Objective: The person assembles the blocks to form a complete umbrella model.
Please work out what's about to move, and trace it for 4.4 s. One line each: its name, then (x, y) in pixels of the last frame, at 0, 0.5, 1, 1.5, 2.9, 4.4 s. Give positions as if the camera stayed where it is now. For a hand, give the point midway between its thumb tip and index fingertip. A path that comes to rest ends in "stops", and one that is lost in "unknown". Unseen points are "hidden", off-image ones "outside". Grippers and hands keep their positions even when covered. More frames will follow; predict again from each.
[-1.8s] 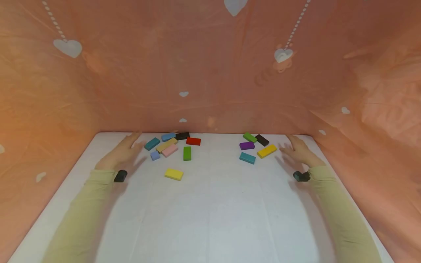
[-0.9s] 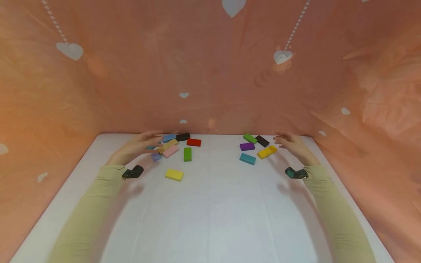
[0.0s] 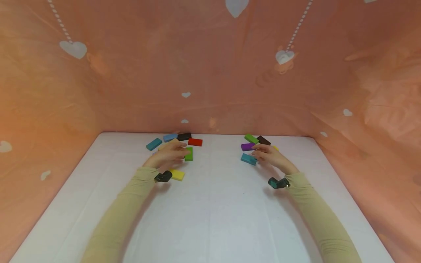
green rectangular block: (189, 154) (189, 154) (189, 154) (189, 154) (191, 154) (207, 188)
left hand: (184, 149) (184, 148) (186, 150) (186, 152) (190, 152) (205, 184)
right hand: (251, 151) (249, 152) (247, 156) stops

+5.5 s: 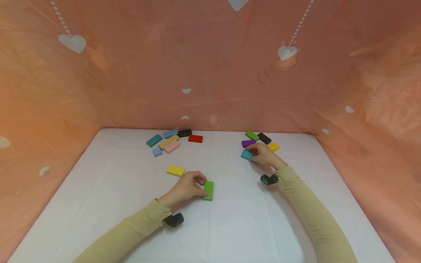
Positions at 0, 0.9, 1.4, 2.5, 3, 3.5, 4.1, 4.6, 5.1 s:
teal rectangular block: (248, 155) (247, 157) (243, 154) (217, 168) (212, 173) stops
right hand: (245, 155) (243, 155) (239, 150) (215, 164) (211, 169) (211, 170) stops

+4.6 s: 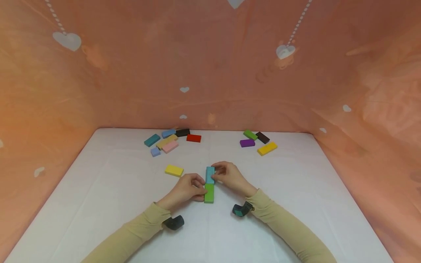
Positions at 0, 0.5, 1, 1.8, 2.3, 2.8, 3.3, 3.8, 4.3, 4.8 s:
right hand: (209, 172) (210, 173) (209, 174) (209, 175) (209, 173) (228, 149) (238, 142) (241, 142) stops

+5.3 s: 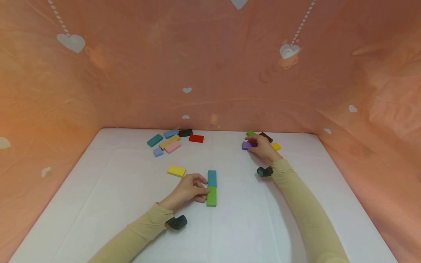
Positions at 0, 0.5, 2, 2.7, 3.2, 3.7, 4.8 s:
purple rectangular block: (249, 145) (247, 147) (215, 159) (214, 162) stops
right hand: (245, 144) (242, 144) (214, 155) (212, 158) stops

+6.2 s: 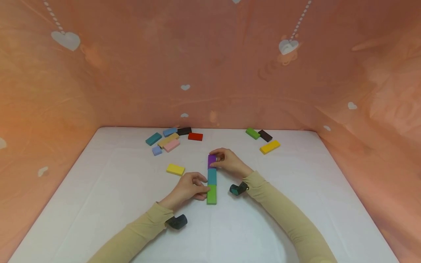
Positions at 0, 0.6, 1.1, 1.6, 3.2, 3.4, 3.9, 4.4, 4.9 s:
right hand: (207, 160) (207, 160) (207, 160) (213, 152) (270, 134) (271, 135) (266, 147) (268, 151) (266, 150)

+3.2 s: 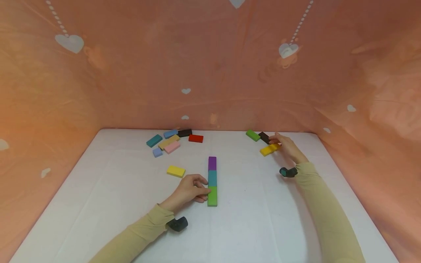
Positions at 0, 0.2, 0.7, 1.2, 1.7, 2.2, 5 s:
right hand: (270, 136) (271, 137) (266, 149) (268, 153) (266, 152) (260, 146) unknown

